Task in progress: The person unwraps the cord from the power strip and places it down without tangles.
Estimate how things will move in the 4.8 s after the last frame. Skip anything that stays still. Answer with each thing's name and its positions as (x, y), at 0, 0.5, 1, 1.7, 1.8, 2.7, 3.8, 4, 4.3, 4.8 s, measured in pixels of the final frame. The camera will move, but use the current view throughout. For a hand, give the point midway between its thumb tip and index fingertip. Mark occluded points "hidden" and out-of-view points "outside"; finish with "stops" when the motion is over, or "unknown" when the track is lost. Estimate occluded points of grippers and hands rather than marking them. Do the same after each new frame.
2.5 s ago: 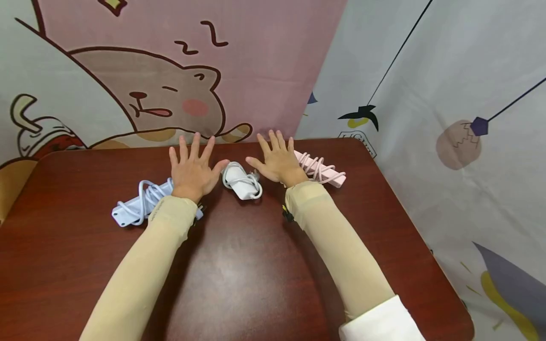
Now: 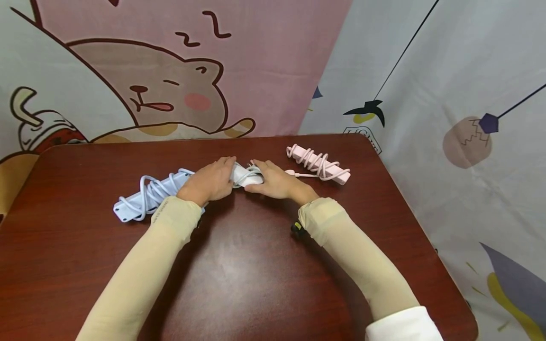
white power strip: (246, 176) (246, 173) (247, 162) (249, 158) (248, 158) (249, 165) stops
left hand: (239, 168) (240, 168) (235, 159) (237, 157) (236, 158) (237, 162) (235, 161) (236, 162) (235, 160) (231, 155)
right hand: (254, 173) (256, 169) (260, 159) (261, 153) (261, 153) (263, 148) stops

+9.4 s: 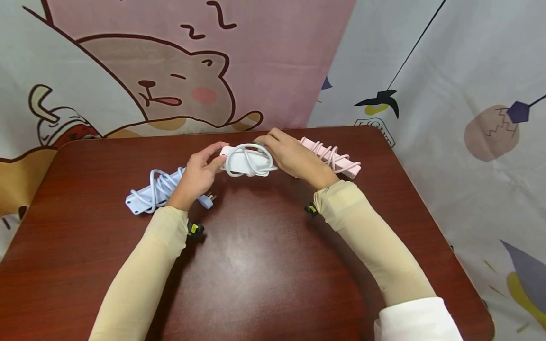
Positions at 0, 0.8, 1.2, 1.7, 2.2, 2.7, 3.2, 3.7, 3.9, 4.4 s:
white power strip: (247, 161) (246, 158) (241, 153) (238, 150) (236, 148) (233, 149) stops
left hand: (234, 151) (232, 149) (227, 146) (223, 143) (222, 142) (218, 143) stops
right hand: (266, 145) (273, 143) (275, 149) (275, 163) (279, 178) (280, 179) (296, 147) (319, 124) (324, 127) (322, 140)

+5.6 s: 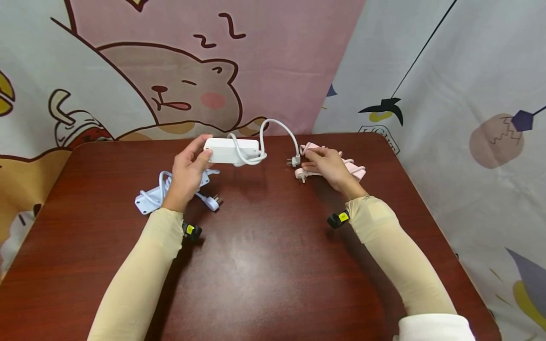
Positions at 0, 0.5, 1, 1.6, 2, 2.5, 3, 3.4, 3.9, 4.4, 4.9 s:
white power strip: (232, 151) (237, 152) (238, 155) (235, 151) (236, 152) (238, 155) (246, 156) (256, 139) (254, 147) (257, 152) (255, 156)
pink power strip: (350, 166) (350, 166) (341, 154) (343, 149) stops
left hand: (216, 142) (221, 143) (222, 145) (219, 142) (220, 142) (223, 144) (229, 145) (232, 157) (236, 160) (231, 157) (225, 149)
right hand: (312, 150) (297, 134) (282, 128) (284, 139) (279, 150) (276, 159) (269, 155) (279, 142) (276, 150) (281, 159) (279, 160)

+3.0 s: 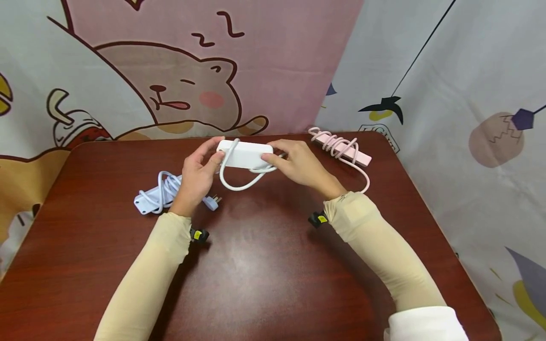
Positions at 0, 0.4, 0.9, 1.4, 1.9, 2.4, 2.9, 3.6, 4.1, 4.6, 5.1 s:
white power strip: (245, 155) (255, 139) (253, 146) (256, 151) (254, 155) (256, 142) (255, 143) (246, 161) (232, 156) (203, 147) (181, 144)
left hand: (228, 144) (231, 156) (235, 159) (230, 156) (223, 149) (226, 155) (233, 163) (238, 156) (223, 149) (194, 142) (170, 139)
right hand: (268, 154) (278, 141) (275, 150) (280, 158) (278, 159) (280, 148) (279, 146) (271, 160) (280, 161) (291, 170) (301, 163)

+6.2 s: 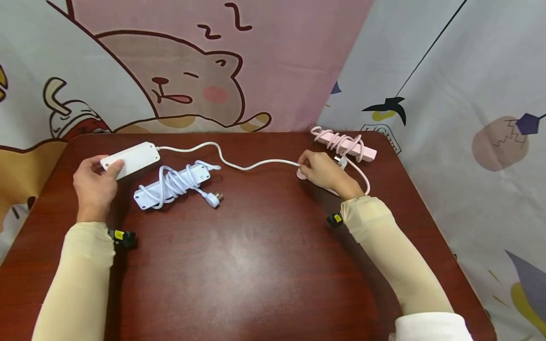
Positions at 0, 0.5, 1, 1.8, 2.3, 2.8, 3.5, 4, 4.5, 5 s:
white power strip: (131, 159) (141, 163) (147, 166) (160, 150) stops
light blue power strip: (171, 186) (171, 186) (171, 186) (171, 186) (173, 184) (173, 184) (184, 184) (202, 165) (238, 164) (260, 165)
left hand: (116, 159) (124, 163) (128, 162) (135, 179) (150, 194) (151, 195) (155, 192) (168, 171) (195, 164) (214, 158)
right hand: (306, 166) (302, 175) (302, 171) (250, 158) (214, 166) (210, 171) (217, 170) (238, 155) (267, 149) (281, 151)

